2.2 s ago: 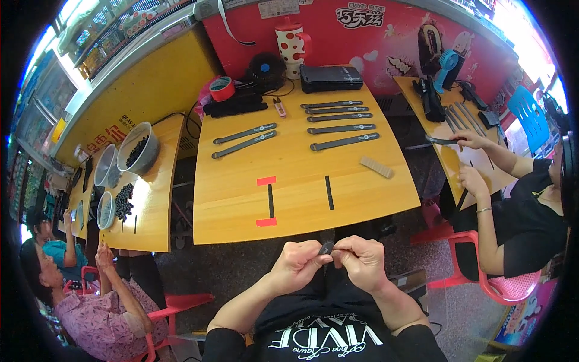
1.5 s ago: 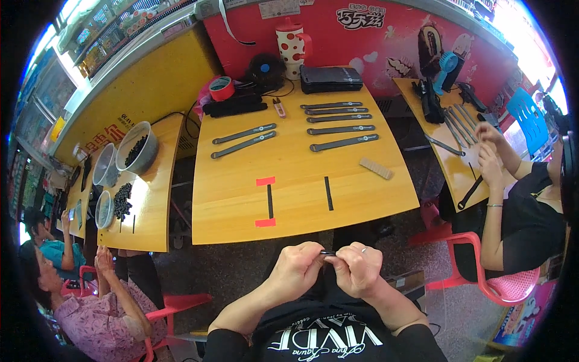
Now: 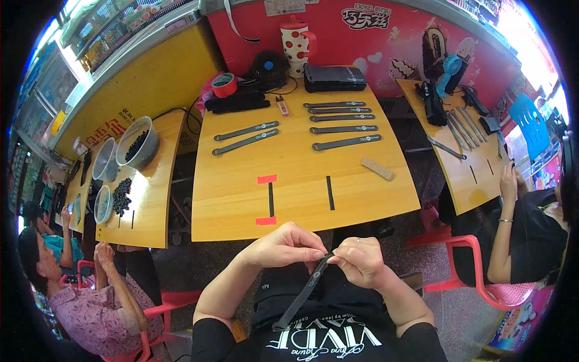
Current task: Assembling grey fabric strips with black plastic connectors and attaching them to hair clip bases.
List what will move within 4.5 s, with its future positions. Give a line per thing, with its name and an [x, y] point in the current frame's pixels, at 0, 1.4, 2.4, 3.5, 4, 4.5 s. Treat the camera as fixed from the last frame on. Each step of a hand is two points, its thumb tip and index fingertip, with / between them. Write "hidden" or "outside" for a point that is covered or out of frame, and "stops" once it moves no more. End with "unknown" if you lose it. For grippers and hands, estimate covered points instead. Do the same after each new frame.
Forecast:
grey fabric strap with logo: hidden hidden [301, 236] [245, 155] [248, 157] [251, 155]
grey fabric strap with logo: [305, 291] [318, 262] [279, 143] [196, 197] [202, 203] [269, 223]
thin metal pick tool: hidden [334, 287] [343, 293] [281, 135] [280, 141] hidden
left hand: [321, 258]/[326, 261] [317, 250]/[323, 252] [259, 89]/[263, 103] [215, 157]/[219, 167] [205, 156]/[209, 165] [275, 176]/[284, 186]
right hand: [329, 259]/[339, 258] [327, 270]/[326, 270] [315, 289]/[322, 290] [282, 131]/[284, 133] [283, 143]/[286, 142] [314, 185]/[310, 177]

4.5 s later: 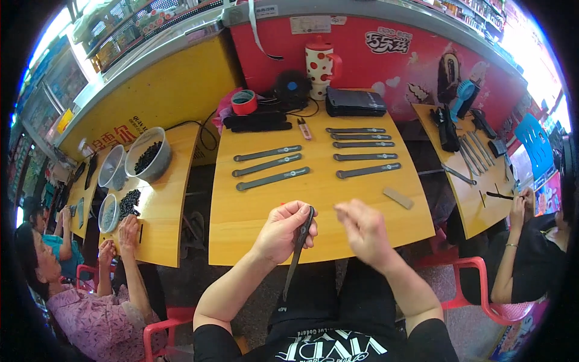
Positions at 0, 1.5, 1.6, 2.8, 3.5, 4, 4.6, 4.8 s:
grey fabric strap with logo: [298, 252] [326, 269] [325, 269] [337, 243] [343, 255] [336, 277] [335, 263] [336, 262]
thin metal pick tool: hidden [351, 242] [351, 242] [349, 245] hidden hidden [348, 265] [347, 264]
left hand: [305, 205]/[313, 215] [340, 230]/[344, 239] [340, 231]/[344, 239] [336, 244]/[338, 251] [340, 258]/[342, 263] [336, 278]/[334, 284] [335, 265]/[340, 267] [334, 265]/[339, 268]
right hand: [342, 214]/[339, 207] [361, 258]/[360, 238] [361, 257]/[360, 238] [360, 253]/[359, 240] [348, 263]/[346, 260] [422, 229]/[430, 222] [352, 269]/[353, 265] [353, 270]/[353, 265]

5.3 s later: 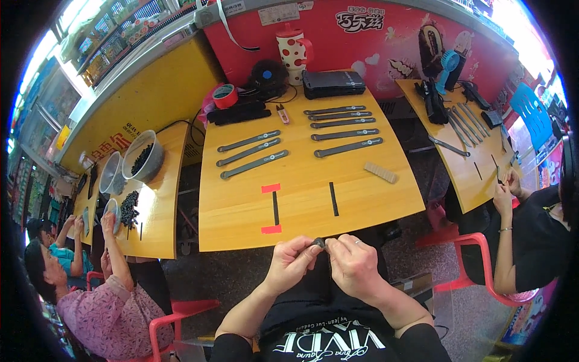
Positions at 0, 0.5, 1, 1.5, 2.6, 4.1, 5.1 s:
grey fabric strap with logo: [318, 243] [317, 243] [317, 243] [318, 243] [315, 248] [317, 235] [325, 234]
left hand: [317, 247]/[320, 250] [317, 247]/[321, 249] [316, 247]/[319, 250] [316, 248]/[318, 249] [320, 249]/[320, 249] [320, 239]/[315, 236] [320, 233]/[317, 226]
right hand: [334, 251]/[331, 244] [336, 249]/[336, 241] [335, 251]/[334, 241] [339, 254]/[336, 239] [337, 256]/[337, 246] [333, 245]/[326, 231] [328, 236]/[333, 236]

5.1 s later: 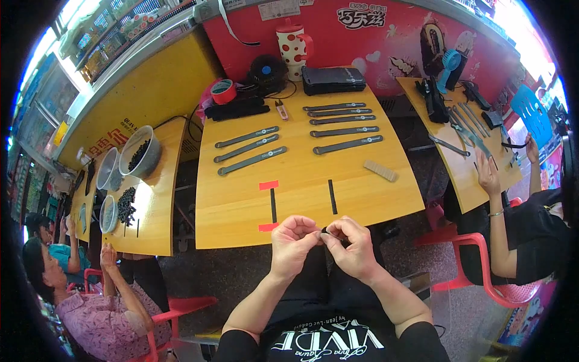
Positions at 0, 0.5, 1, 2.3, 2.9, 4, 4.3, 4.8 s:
grey fabric strap with logo: hidden hidden hidden hidden [165, 240] [238, 183] [246, 177] [246, 177]
grey fabric strap with logo: [324, 233] [329, 241] [331, 247] [328, 265] [408, 252] [389, 249] [368, 265] [316, 226]
left hand: [319, 231]/[316, 224] [326, 244]/[322, 240] [328, 250]/[326, 248] [328, 262]/[335, 267] [125, 255]/[130, 255] [278, 167]/[270, 172] [356, 263]/[367, 226] [300, 229]/[301, 229]
right hand: [327, 235]/[332, 235] [332, 244]/[334, 234] [338, 248]/[344, 248] [332, 263]/[332, 261] [454, 246]/[460, 243] [410, 238]/[417, 234] [378, 261]/[382, 257] [353, 180]/[345, 171]

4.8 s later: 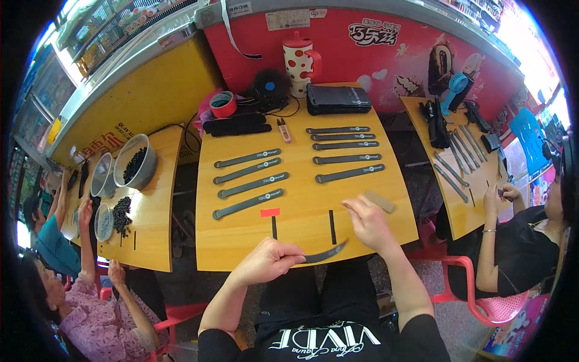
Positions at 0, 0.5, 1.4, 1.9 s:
grey fabric strap with logo: [317, 257] [322, 256] [331, 258] [310, 232]
left hand: [301, 260]/[302, 259] [302, 260]/[304, 259] [302, 264]/[304, 262] [271, 235]/[274, 234]
right hand: [353, 211]/[346, 202] [295, 139]/[295, 139] [360, 254]/[359, 257] [352, 226]/[353, 230]

